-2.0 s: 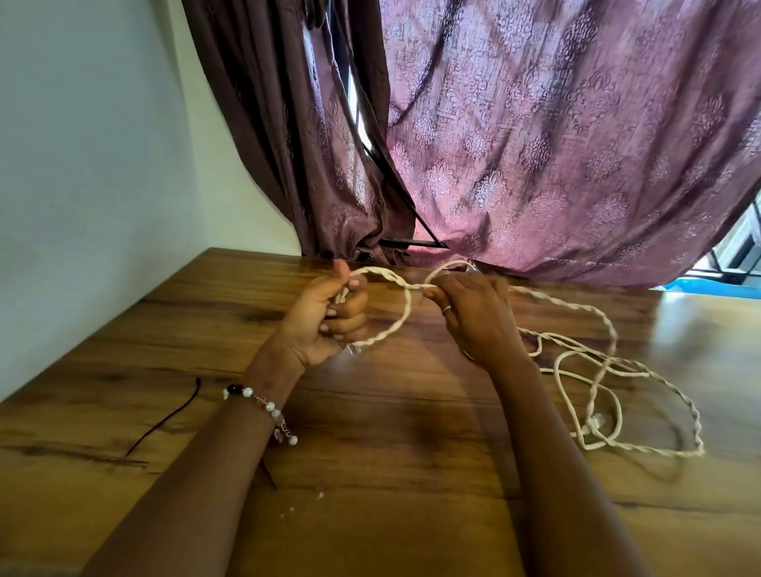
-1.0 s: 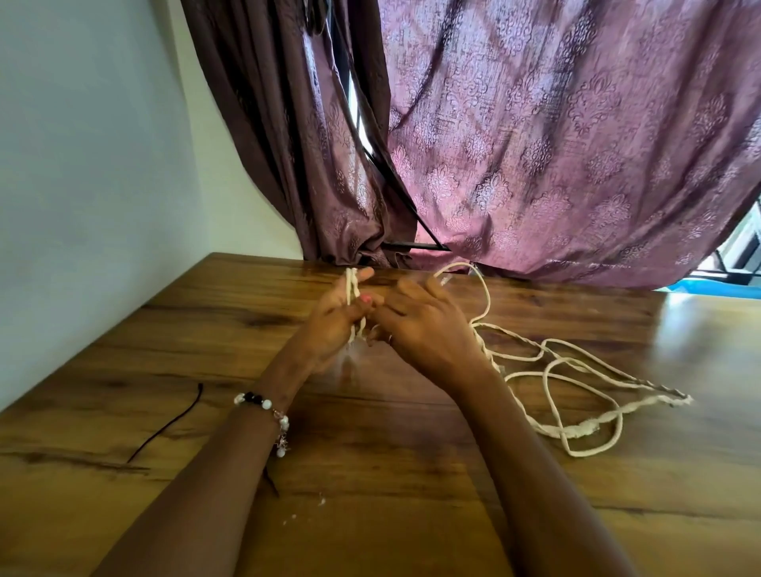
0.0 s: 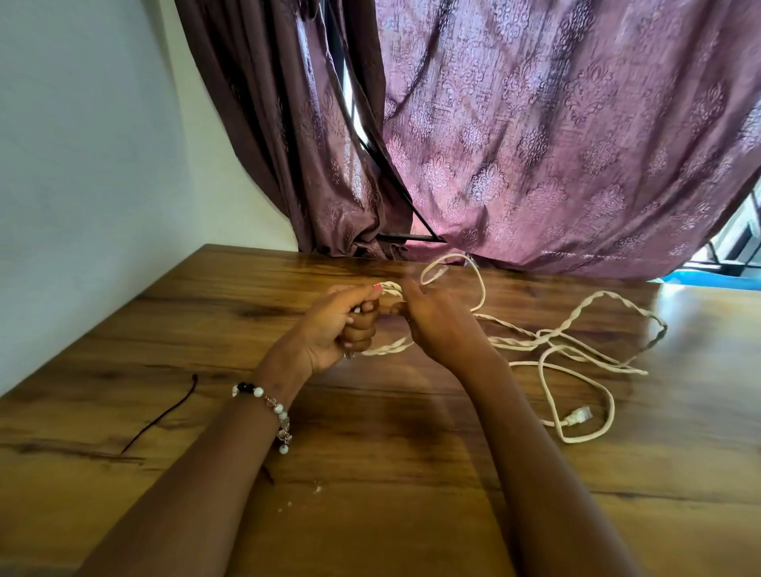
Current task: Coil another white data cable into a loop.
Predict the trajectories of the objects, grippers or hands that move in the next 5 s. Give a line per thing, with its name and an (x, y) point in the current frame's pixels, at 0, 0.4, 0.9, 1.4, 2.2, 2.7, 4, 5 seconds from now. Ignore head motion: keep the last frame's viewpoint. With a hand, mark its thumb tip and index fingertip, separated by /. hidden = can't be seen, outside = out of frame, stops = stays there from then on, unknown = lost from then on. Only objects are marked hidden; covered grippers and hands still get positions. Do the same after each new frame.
twisted white data cable: (392, 319) (351, 277) (341, 285) (338, 293) (387, 319) (386, 322) (321, 279) (337, 269)
left hand: (379, 285)/(365, 308) (293, 257)/(296, 274) (286, 243)/(304, 261) (337, 255)/(364, 276) (378, 277)/(365, 305) (366, 267)/(377, 302) (283, 241)/(315, 255) (291, 236)/(307, 252)
right hand: (404, 306)/(404, 291) (442, 307)/(427, 295) (396, 313)/(383, 312) (374, 312)/(367, 313) (393, 288)/(384, 268) (404, 284)/(394, 281) (432, 307)/(415, 293) (434, 296)/(431, 281)

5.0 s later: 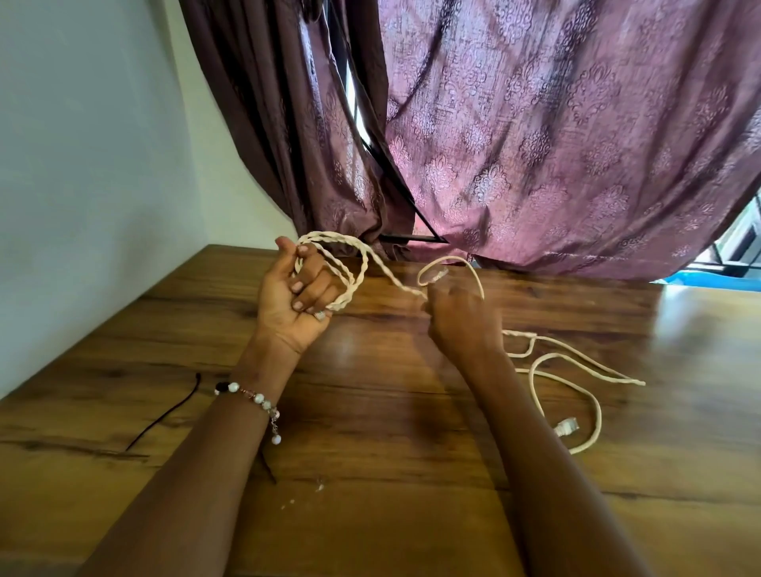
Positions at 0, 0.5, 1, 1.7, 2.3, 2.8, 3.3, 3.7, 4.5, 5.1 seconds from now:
twisted white data cable: (340, 269) (342, 287) (399, 327) (380, 318) (378, 313) (361, 308) (323, 284) (329, 287) stops
smooth white data cable: (561, 362) (560, 380) (609, 413) (589, 414) stops
left hand: (294, 236)/(310, 252) (367, 277)/(367, 282) (390, 289)/(392, 325) (374, 275)/(362, 309) (373, 266)/(366, 297) (341, 260)/(331, 290) (277, 244)/(280, 273) (296, 251)/(296, 281) (297, 241)/(291, 271) (291, 248)/(296, 276)
right hand: (437, 296)/(433, 281) (370, 321)/(366, 313) (435, 288)/(434, 280) (379, 298)/(384, 263) (401, 301)/(395, 276) (365, 319)/(380, 278) (427, 310)/(426, 299) (391, 312)/(400, 262) (426, 300)/(414, 291) (409, 304)/(404, 300)

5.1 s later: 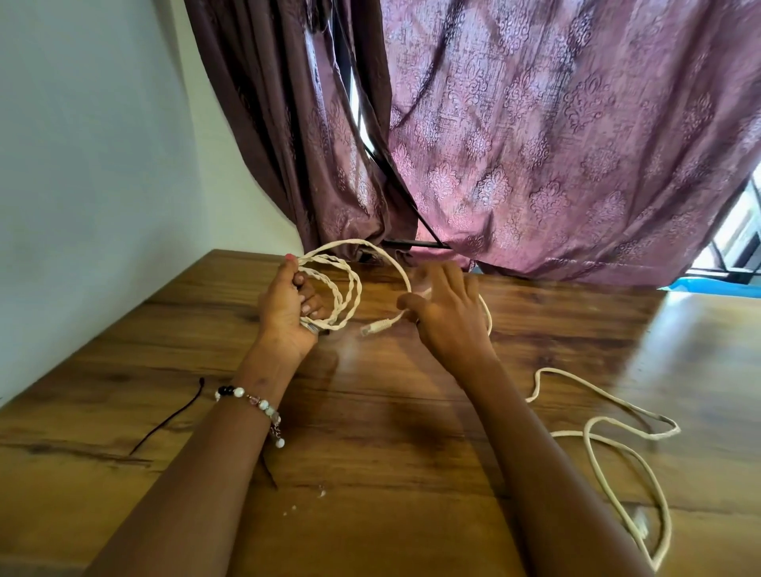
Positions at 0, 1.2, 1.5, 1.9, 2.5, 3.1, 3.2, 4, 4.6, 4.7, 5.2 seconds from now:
twisted white data cable: (335, 288) (383, 331) (377, 335) (386, 329) (397, 320) (373, 325) (372, 326) (381, 360) (384, 335) (385, 336) (396, 330)
left hand: (295, 254)/(300, 281) (374, 274)/(373, 300) (379, 282)/(364, 308) (373, 270)/(382, 304) (359, 267)/(397, 275) (348, 273)/(370, 299) (346, 273)/(368, 300) (390, 282)/(389, 299) (372, 284)/(379, 296) (368, 284)/(373, 295) (374, 285)/(386, 293)
right hand: (412, 309)/(407, 305) (388, 286)/(389, 284) (378, 291)/(373, 292) (397, 289)/(392, 300) (439, 296)/(430, 299) (402, 326)/(409, 282) (402, 325)/(410, 281) (392, 321)/(383, 295) (390, 300)/(386, 283) (395, 298)/(386, 282) (410, 287)/(406, 283)

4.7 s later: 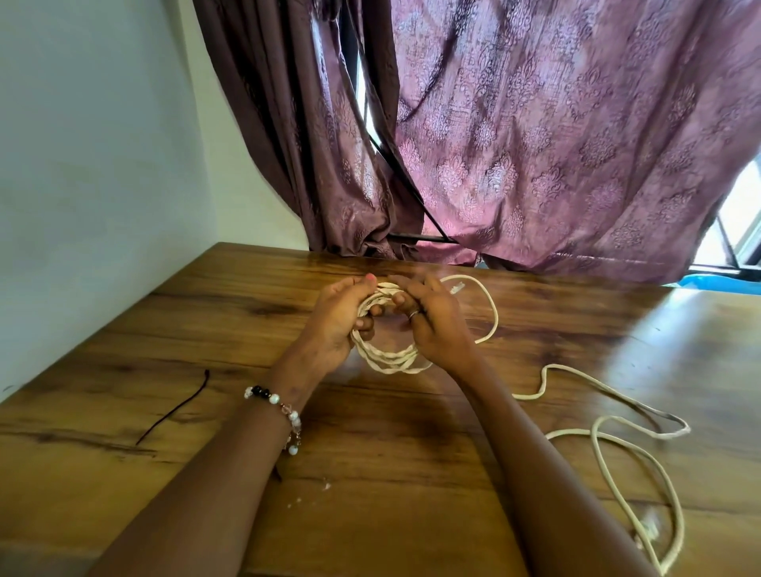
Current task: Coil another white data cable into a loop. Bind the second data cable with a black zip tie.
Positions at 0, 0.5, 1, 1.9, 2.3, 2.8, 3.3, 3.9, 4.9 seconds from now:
twisted white data cable: (390, 331) (401, 325) (405, 325) (395, 330) (383, 339) (394, 334) (392, 334) (391, 326) (403, 339)
black zip tie: (277, 473) (277, 473) (277, 473) (277, 473) (277, 473) (277, 473) (299, 364) (387, 360) (364, 365)
left hand: (374, 278)/(378, 289) (379, 279)/(392, 287) (377, 283)/(392, 283) (386, 282)/(390, 273) (366, 298)/(366, 289) (299, 332)/(300, 329) (341, 324)/(333, 329) (385, 307)/(377, 329) (393, 314)/(393, 309)
right hand: (400, 292)/(392, 276) (416, 281)/(412, 277) (419, 283)/(415, 285) (402, 290)/(391, 280) (392, 298)/(385, 296) (406, 294)/(400, 294) (404, 295)/(398, 295) (397, 287)/(391, 290) (415, 291)/(413, 281)

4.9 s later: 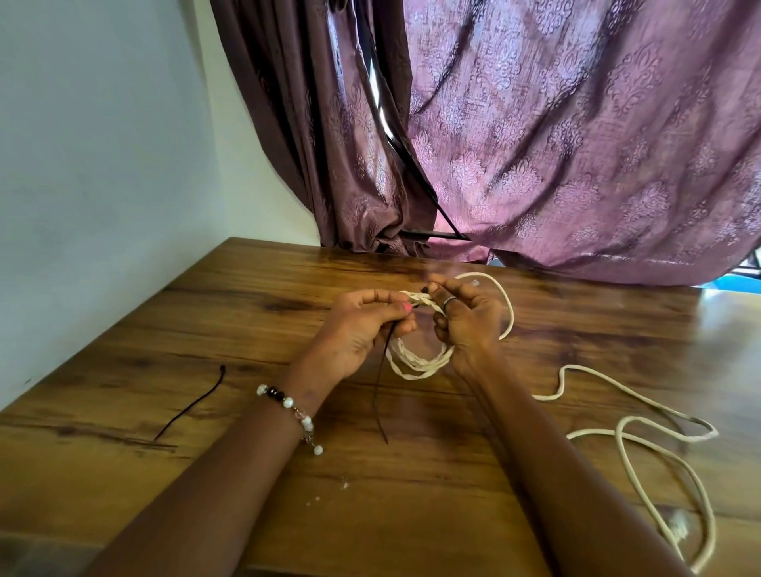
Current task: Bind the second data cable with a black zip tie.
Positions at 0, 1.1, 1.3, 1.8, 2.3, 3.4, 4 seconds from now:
black zip tie: (382, 363) (373, 328) (390, 339) stops
left hand: (409, 312)/(408, 306) (369, 272)/(376, 270) (402, 291)/(403, 307) (404, 291)/(401, 299) stops

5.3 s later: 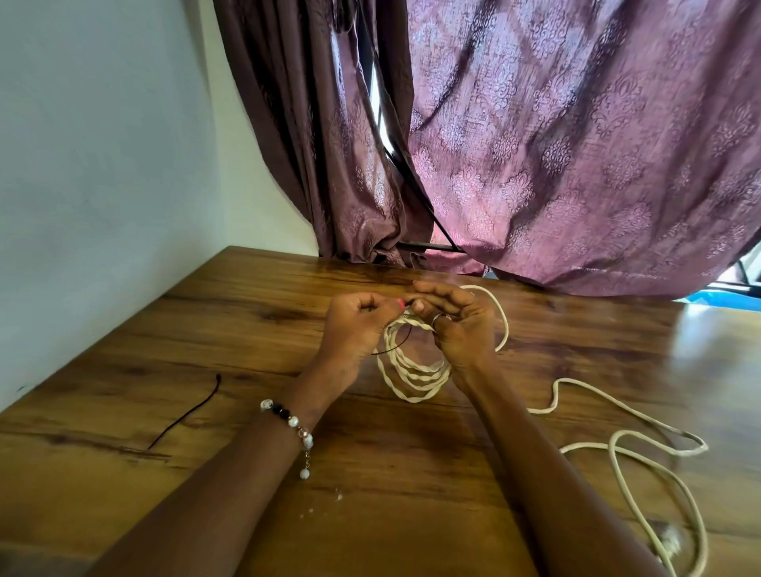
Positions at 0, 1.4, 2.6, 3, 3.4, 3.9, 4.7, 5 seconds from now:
twisted white data cable: (413, 357) (414, 357) (417, 359) (424, 345) (415, 355) (399, 351) (408, 363) (403, 370)
black zip tie: (388, 350) (385, 350) (387, 353) (399, 327) (381, 325) (413, 308) (427, 355) (435, 314)
left hand: (401, 300)/(397, 313) (402, 301)/(399, 316) (397, 298)/(403, 310) (409, 295)/(406, 276) (419, 318)/(429, 308) (386, 307)/(399, 304) (411, 315)/(430, 306) (410, 321)/(424, 326)
right hand: (413, 307)/(415, 286) (414, 307)/(414, 285) (411, 309)/(407, 295) (442, 293)/(439, 289) (426, 300)/(424, 300) (452, 301)/(448, 298) (433, 300)/(426, 301) (509, 285)/(511, 272)

